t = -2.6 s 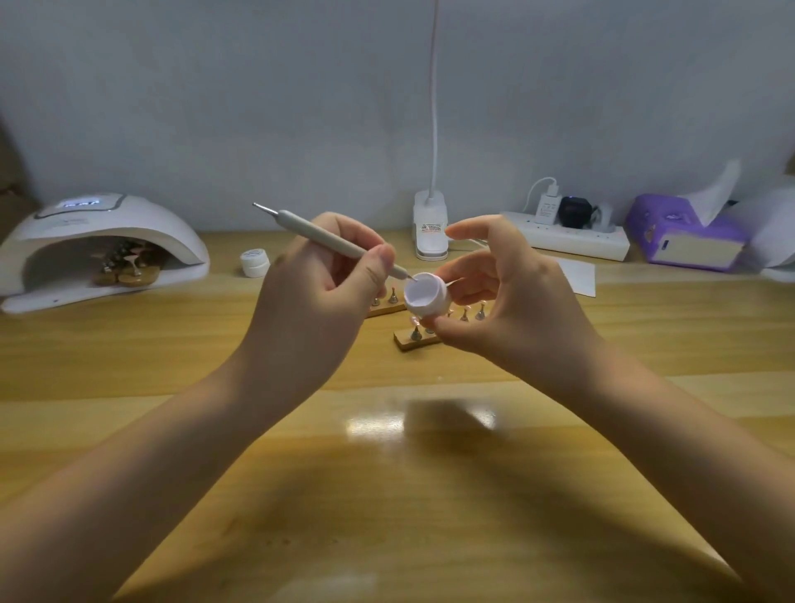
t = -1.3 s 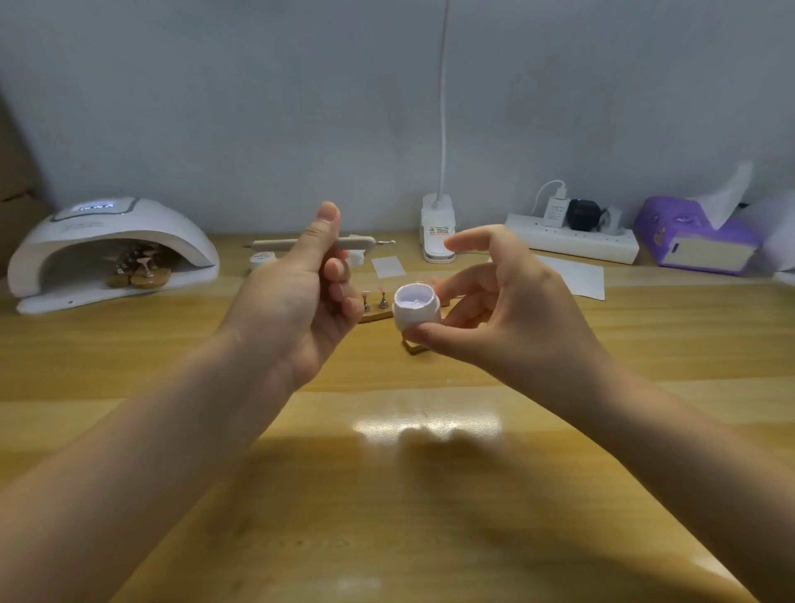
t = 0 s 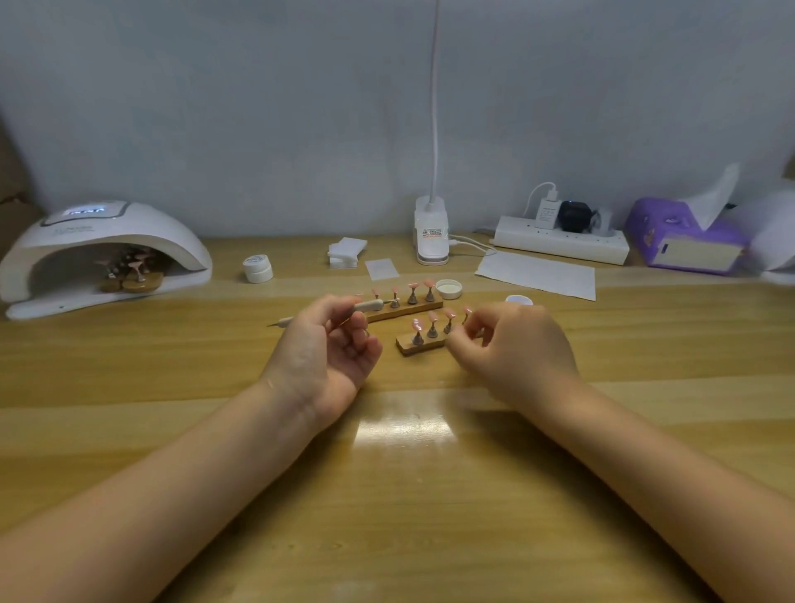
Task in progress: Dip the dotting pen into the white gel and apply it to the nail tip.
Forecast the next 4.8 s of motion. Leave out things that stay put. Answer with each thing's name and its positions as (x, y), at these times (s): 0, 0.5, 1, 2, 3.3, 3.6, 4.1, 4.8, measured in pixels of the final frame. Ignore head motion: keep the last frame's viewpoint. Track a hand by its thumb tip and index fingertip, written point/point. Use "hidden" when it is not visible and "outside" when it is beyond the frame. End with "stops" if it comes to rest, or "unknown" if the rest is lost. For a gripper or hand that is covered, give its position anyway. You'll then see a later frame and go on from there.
white dotting pen: (333, 313) (338, 320) (343, 319) (340, 317) (362, 331) stops
left hand: (360, 299)/(360, 303) (362, 306)/(361, 310) (369, 305)/(373, 311) (377, 303)/(394, 300) (401, 318)/(415, 314) (401, 317)/(415, 313) (398, 313)/(413, 308) (398, 317)/(414, 318)
right hand: (450, 323)/(458, 342) (427, 327)/(424, 317) (434, 320)/(429, 323) (431, 327)/(431, 327) (425, 332)/(422, 323) stops

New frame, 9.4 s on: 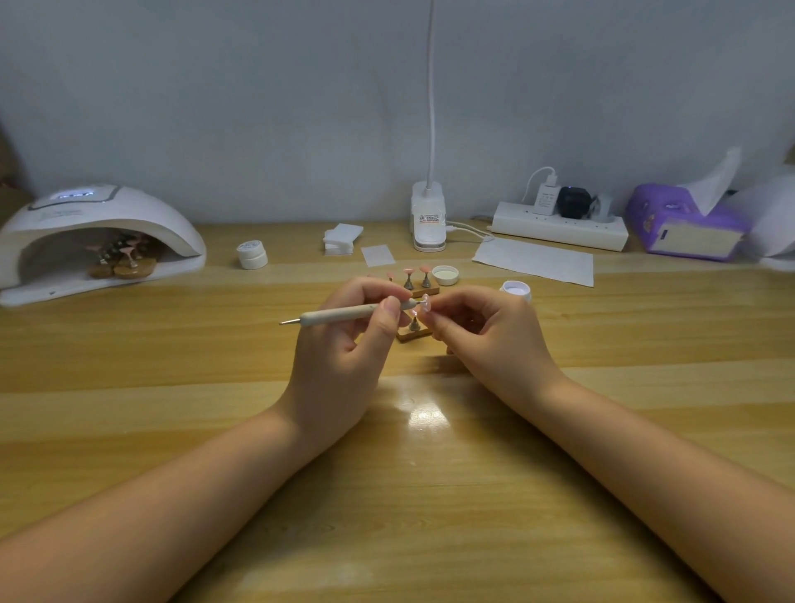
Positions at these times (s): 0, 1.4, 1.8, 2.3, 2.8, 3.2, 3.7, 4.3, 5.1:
left hand: (393, 299)/(409, 293) (394, 302)/(409, 299) (392, 297)/(407, 293) (393, 299)/(409, 293) (393, 298)/(408, 293) (391, 297)/(407, 289) (394, 298)/(410, 293) (384, 290)/(396, 281) (385, 292)/(399, 283)

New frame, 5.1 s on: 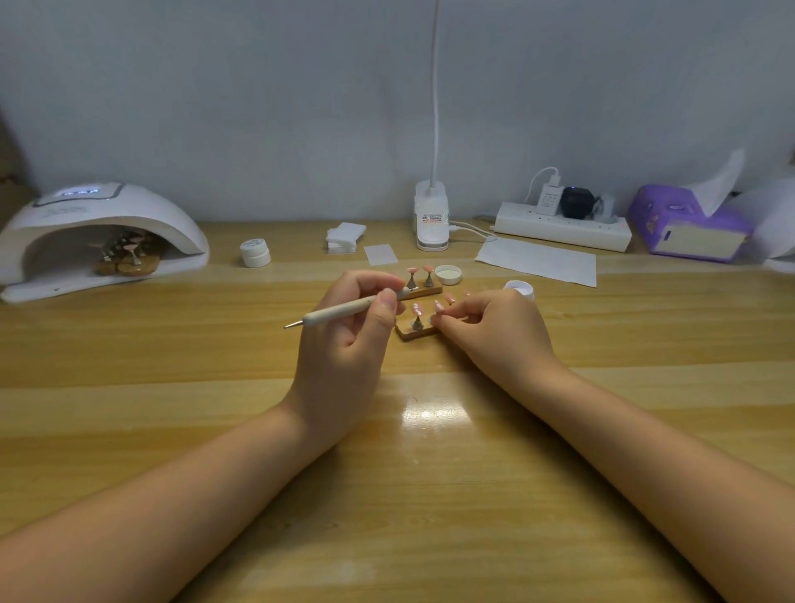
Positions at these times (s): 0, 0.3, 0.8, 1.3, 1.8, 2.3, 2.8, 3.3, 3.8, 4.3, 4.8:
white dotting pen: (348, 308) (347, 307) (343, 309) (344, 307) (312, 249) (348, 261) (353, 264) (345, 258) (324, 253) (330, 244) (336, 283)
open white gel jar: (519, 290) (519, 290) (519, 290) (514, 296) (439, 295) (419, 306) (416, 308) (415, 308) (415, 303) (462, 280) (521, 290)
left hand: (390, 291)/(404, 282) (388, 291)/(402, 284) (383, 291)/(398, 283) (383, 292)/(399, 284) (370, 249)/(382, 255) (390, 265)/(399, 279) (397, 266)/(399, 283) (392, 257)/(394, 280) (345, 226)/(367, 257) (357, 233)/(384, 230) (370, 275)/(388, 261)
right hand: (434, 311)/(435, 308) (436, 313)/(437, 319) (509, 274)/(537, 224) (498, 303)/(534, 247) (424, 322)/(444, 232) (403, 343)/(422, 240) (397, 345)/(418, 233) (396, 343)/(421, 237) (402, 337)/(428, 237) (447, 303)/(486, 218) (508, 301)/(551, 245)

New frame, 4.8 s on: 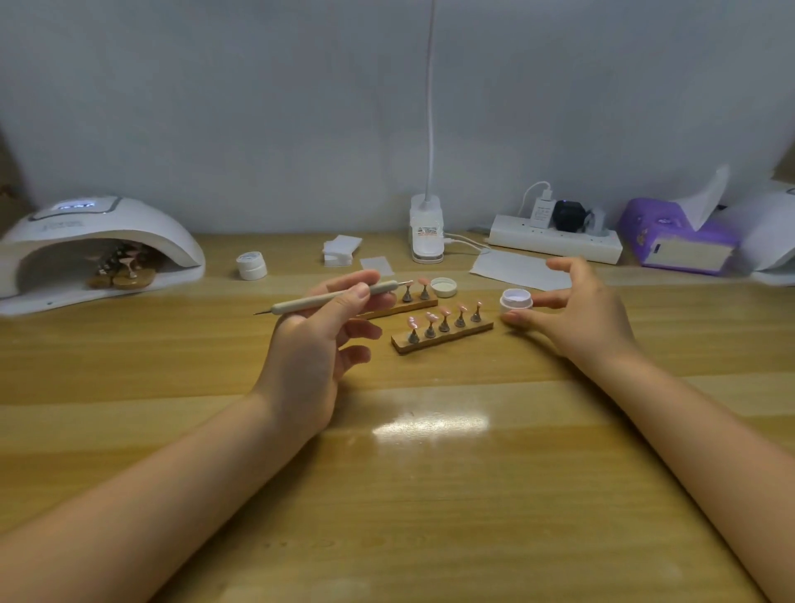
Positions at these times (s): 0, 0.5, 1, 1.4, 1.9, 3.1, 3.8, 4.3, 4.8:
white dotting pen: (333, 298) (331, 301) (332, 308) (333, 309) (331, 308) (348, 319) (353, 321) (353, 321) (346, 322)
pink nail tip on metal stand: (445, 322) (445, 322) (445, 322) (446, 319) (443, 322) (425, 325) stops
left hand: (366, 291)/(384, 276) (357, 290)/(380, 279) (356, 297)/(379, 290) (357, 299)/(379, 291) (354, 297)/(378, 290) (394, 309)/(400, 307) stops
right hand: (502, 313)/(544, 258) (491, 292)/(524, 248) (453, 322)/(451, 321) (438, 317)/(438, 315) (444, 322)/(441, 325) (425, 329)/(419, 321) stops

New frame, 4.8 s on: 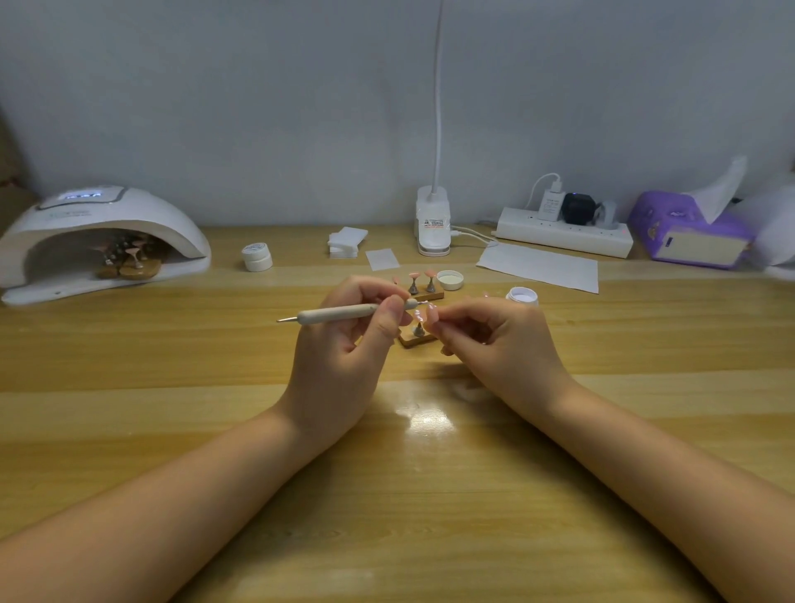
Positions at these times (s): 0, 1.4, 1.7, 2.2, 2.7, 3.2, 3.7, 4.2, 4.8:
pink nail tip on metal stand: (431, 315) (431, 313) (433, 312) (433, 311) (433, 312) (433, 313) (432, 312) (434, 311) (444, 302)
right hand: (431, 322)/(425, 315) (431, 323)/(425, 312) (431, 324)/(426, 310) (432, 323)/(426, 310) (430, 324)/(425, 311) (431, 324)/(426, 309) (432, 323)/(426, 310) (431, 323)/(427, 309) (440, 314)/(435, 301)

